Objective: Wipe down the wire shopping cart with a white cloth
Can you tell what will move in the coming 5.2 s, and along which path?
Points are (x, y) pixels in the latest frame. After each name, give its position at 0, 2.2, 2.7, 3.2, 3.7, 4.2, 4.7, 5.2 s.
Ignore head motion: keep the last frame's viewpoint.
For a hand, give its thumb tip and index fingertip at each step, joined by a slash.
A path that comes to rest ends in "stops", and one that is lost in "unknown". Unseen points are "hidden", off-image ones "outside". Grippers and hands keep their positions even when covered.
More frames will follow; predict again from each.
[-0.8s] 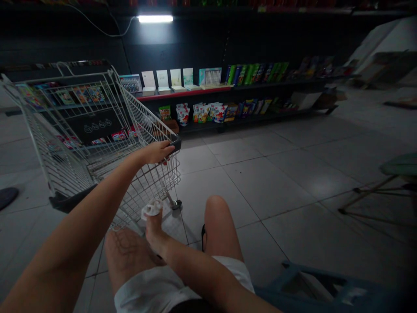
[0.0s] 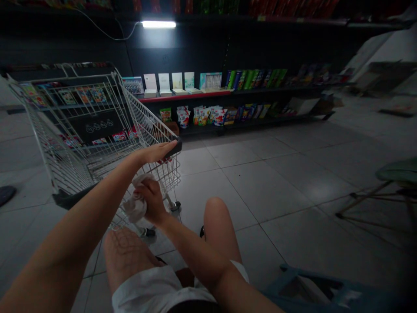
wire shopping cart: (104, 150) (94, 154) (95, 159) (106, 153) (133, 144) (153, 137) (159, 136) (158, 140)
white cloth: (136, 202) (156, 159) (123, 180) (139, 155) (149, 157) (157, 159) (133, 187) (130, 214)
left hand: (178, 143)/(177, 151) (163, 171)/(153, 171) (124, 196)/(114, 197) (109, 200)/(98, 198) (132, 189)/(118, 193) (128, 177)/(114, 190) (120, 173)/(107, 184) (117, 171)/(103, 182)
right hand: (137, 199)/(136, 195) (158, 154)/(158, 153) (135, 178)/(132, 179) (135, 157)/(130, 153) (150, 154)/(143, 147) (156, 161)/(156, 147) (132, 191)/(127, 182) (126, 209)/(121, 207)

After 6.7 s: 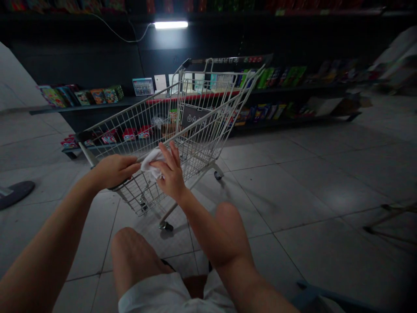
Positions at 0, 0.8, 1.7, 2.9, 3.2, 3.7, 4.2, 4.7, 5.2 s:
wire shopping cart: (169, 137) (171, 138) (169, 136) (162, 139) (162, 137) (160, 139) (150, 143) stops
white cloth: (152, 163) (162, 184) (170, 187) (165, 167) (135, 148) (139, 149) (187, 125) (218, 111) (232, 108)
left hand: (141, 166)/(132, 173) (156, 149)/(150, 155) (147, 151)/(141, 156) (139, 156)/(132, 163) (137, 159)/(132, 164) (131, 163)/(125, 170) (131, 153)/(125, 156) (154, 144)/(152, 153) (155, 144)/(148, 155)
right hand: (157, 171)/(149, 165) (166, 186)/(159, 179) (169, 179)/(170, 177) (170, 173)/(162, 161) (151, 157)/(139, 148) (153, 147)/(142, 145) (195, 126)/(184, 119) (225, 117)/(218, 104) (231, 119)/(233, 100)

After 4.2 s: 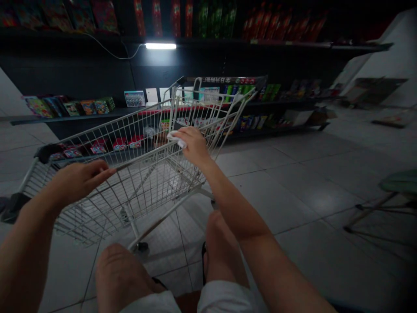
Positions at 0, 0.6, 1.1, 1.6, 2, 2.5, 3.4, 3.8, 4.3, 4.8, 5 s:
wire shopping cart: (140, 156) (142, 159) (141, 158) (145, 155) (144, 156) (142, 157) (139, 156) (135, 155) (132, 161) (126, 163) (122, 165)
white cloth: (176, 139) (204, 125) (217, 123) (201, 155) (191, 176) (180, 162) (154, 191) (144, 204) (200, 141) (224, 115) (197, 123)
left hand: (120, 167)/(114, 170) (144, 158)/(142, 167) (145, 158)/(138, 168) (143, 159)/(135, 168) (140, 160)/(133, 170) (137, 160)/(131, 170) (137, 159)/(132, 169) (137, 160)/(131, 170) (120, 165)/(115, 175) unknown
right hand: (183, 140)/(173, 133) (211, 132)/(204, 120) (216, 133)/(217, 116) unknown

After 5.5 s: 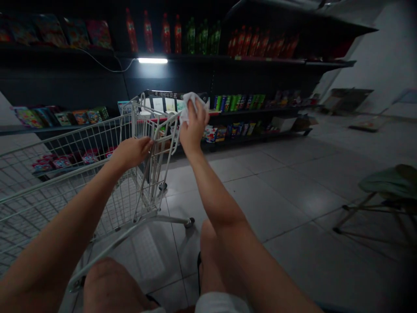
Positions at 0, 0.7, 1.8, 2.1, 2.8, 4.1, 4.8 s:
wire shopping cart: (101, 178) (93, 181) (89, 179) (90, 179) (84, 183) (85, 179) (99, 171)
white cloth: (190, 107) (151, 209) (175, 152) (185, 129) (148, 187) (162, 166) (136, 185)
left hand: (153, 143)/(149, 149) (147, 146)/(142, 153) (142, 158)/(133, 162) (135, 166)/(124, 170) (108, 179)/(92, 186) (106, 162)/(106, 174) (78, 156)/(77, 170)
right hand: (189, 119)/(187, 97) (154, 211)/(146, 203) unknown

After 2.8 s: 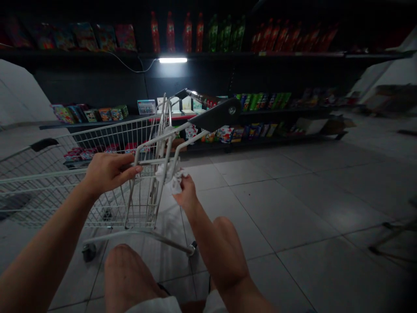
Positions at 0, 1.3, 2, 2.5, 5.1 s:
wire shopping cart: (121, 170) (124, 165) (132, 160) (153, 154) (154, 155)
white cloth: (171, 179) (184, 160) (160, 176) (146, 161) (157, 152)
left hand: (141, 168)/(126, 173) (142, 152)/(140, 162) (118, 145)/(114, 158) (125, 159)/(99, 146) (155, 125)/(140, 120)
right hand: (170, 176)/(172, 178) (181, 163)/(180, 156) (165, 177)/(156, 168) (151, 165)/(142, 159) (158, 152)/(156, 145)

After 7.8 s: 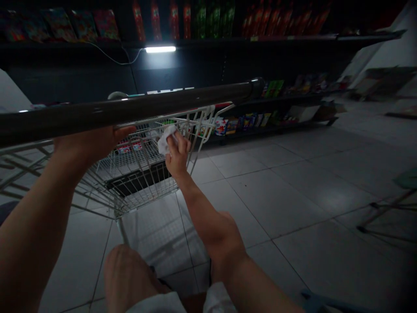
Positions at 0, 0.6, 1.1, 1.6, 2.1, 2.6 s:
wire shopping cart: (127, 158) (119, 165) (120, 164) (123, 163) (121, 168) (120, 168)
white cloth: (166, 141) (180, 148) (165, 128) (220, 146) (154, 138) (156, 148)
left hand: (135, 128)/(116, 112) (117, 138)/(99, 107) (117, 138)/(100, 108) (117, 139)/(105, 110) (116, 135)/(111, 113) (114, 131)/(111, 115)
right hand: (170, 155)/(163, 141) (181, 157)/(178, 141) (179, 129)/(168, 109) (215, 147)/(214, 138) (170, 114)/(157, 119) (161, 144)/(148, 132)

